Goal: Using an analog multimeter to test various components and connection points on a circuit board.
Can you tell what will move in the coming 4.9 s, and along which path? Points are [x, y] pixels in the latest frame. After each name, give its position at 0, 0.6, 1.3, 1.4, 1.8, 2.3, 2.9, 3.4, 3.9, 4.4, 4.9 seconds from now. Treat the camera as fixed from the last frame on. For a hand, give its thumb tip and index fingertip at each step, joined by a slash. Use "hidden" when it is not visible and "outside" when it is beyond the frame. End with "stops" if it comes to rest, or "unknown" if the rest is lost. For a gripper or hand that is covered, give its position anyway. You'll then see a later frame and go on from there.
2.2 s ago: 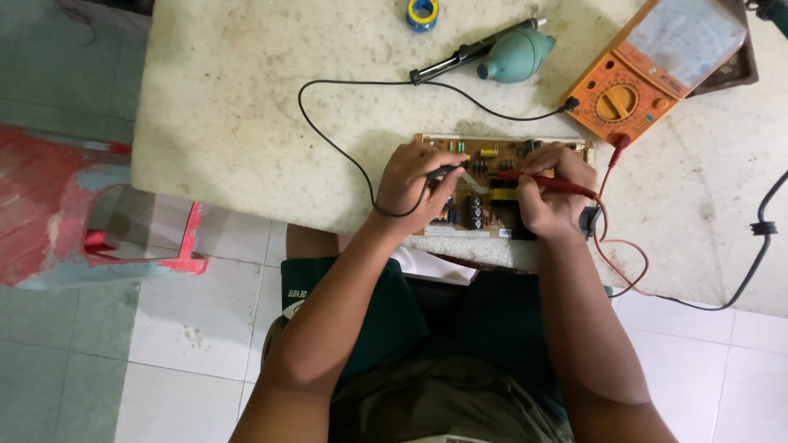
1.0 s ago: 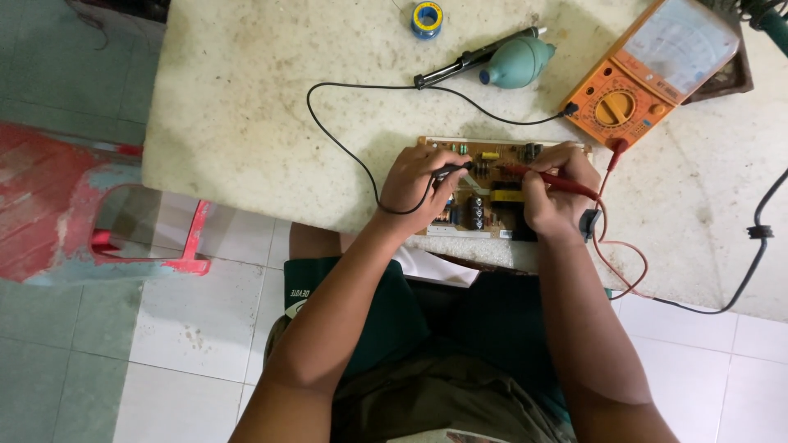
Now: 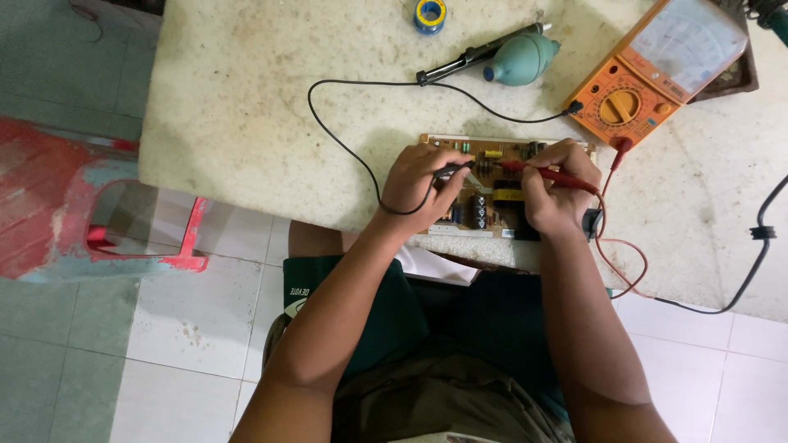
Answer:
red multimeter probe: [550, 175] [551, 175] [550, 176] [550, 176] [550, 176] [557, 183] [557, 181] [550, 185] [546, 201] [546, 201] [550, 193]
right hand: [533, 166]/[537, 168] [534, 167]/[536, 167] [533, 167]/[536, 168] [535, 167]/[536, 168] [532, 166]/[535, 167] [544, 173]/[542, 172] [544, 171]/[542, 170] [535, 176]/[535, 170] [532, 185]/[534, 187] [534, 187]/[536, 189] [541, 178]/[543, 180]

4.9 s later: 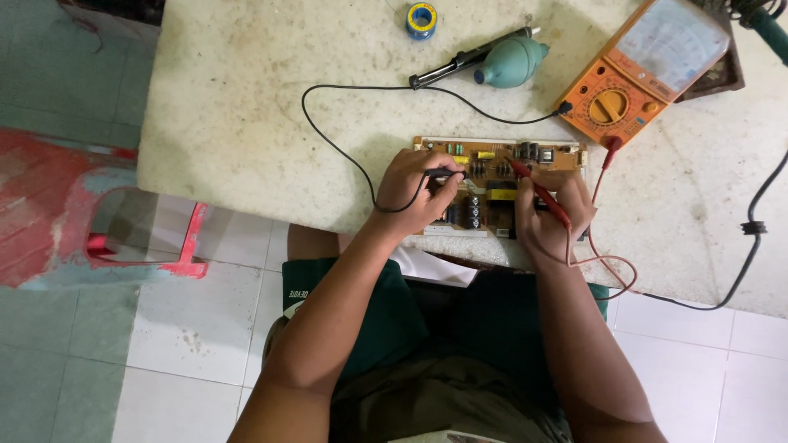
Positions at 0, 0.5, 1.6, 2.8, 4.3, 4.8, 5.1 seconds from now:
black multimeter probe: [443, 172] [442, 173] [446, 176] [447, 202] [447, 197] [444, 154] [447, 157]
red multimeter probe: [540, 192] [536, 192] [536, 194] [536, 196] [552, 213] stops
left hand: [463, 169]/[460, 168] [462, 170]/[460, 169] [458, 169]/[459, 166] [463, 179]/[461, 189] [467, 183]/[459, 185] [460, 152]/[455, 151] [465, 154]/[462, 151]
right hand: [531, 177]/[533, 179] [524, 178]/[528, 180] [524, 178]/[529, 179] [522, 179]/[528, 180] [541, 196]/[544, 200] stops

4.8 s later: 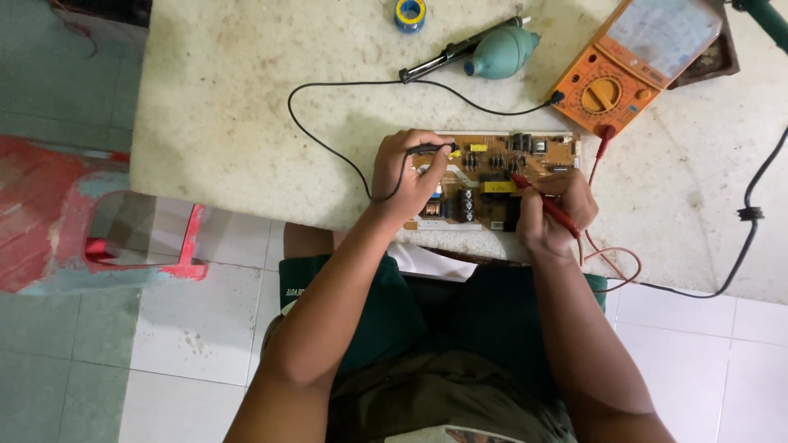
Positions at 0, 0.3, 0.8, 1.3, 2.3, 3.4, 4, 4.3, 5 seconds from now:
red multimeter probe: [547, 204] [546, 205] [546, 204] [545, 204] [545, 207] [592, 199] [577, 201] stops
right hand: [535, 187]/[538, 190] [537, 188]/[538, 191] [533, 186]/[538, 193] [535, 186]/[538, 187] [533, 191]/[536, 190] [579, 187]/[586, 195] [566, 190]/[571, 195] [563, 192]/[570, 196] [567, 192]/[576, 196]

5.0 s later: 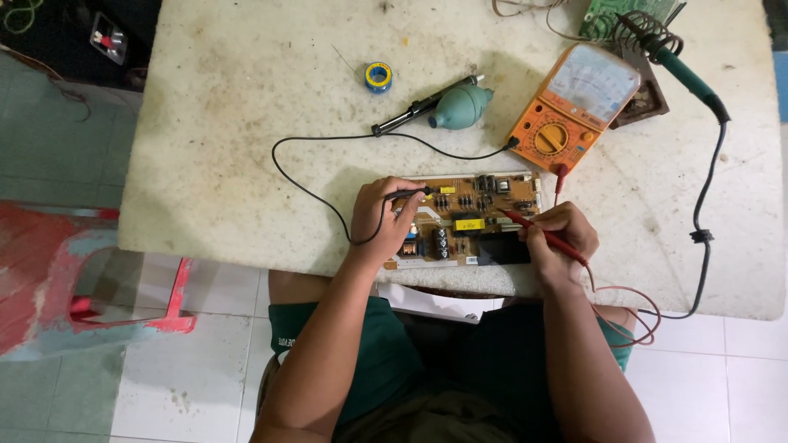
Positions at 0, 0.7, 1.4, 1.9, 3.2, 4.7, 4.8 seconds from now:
black multimeter probe: [409, 192] [409, 192] [429, 197] stops
left hand: [424, 188]/[422, 188] [424, 188]/[422, 188] [443, 195]/[440, 195] [442, 198]/[440, 198] [443, 198]/[442, 196] stops

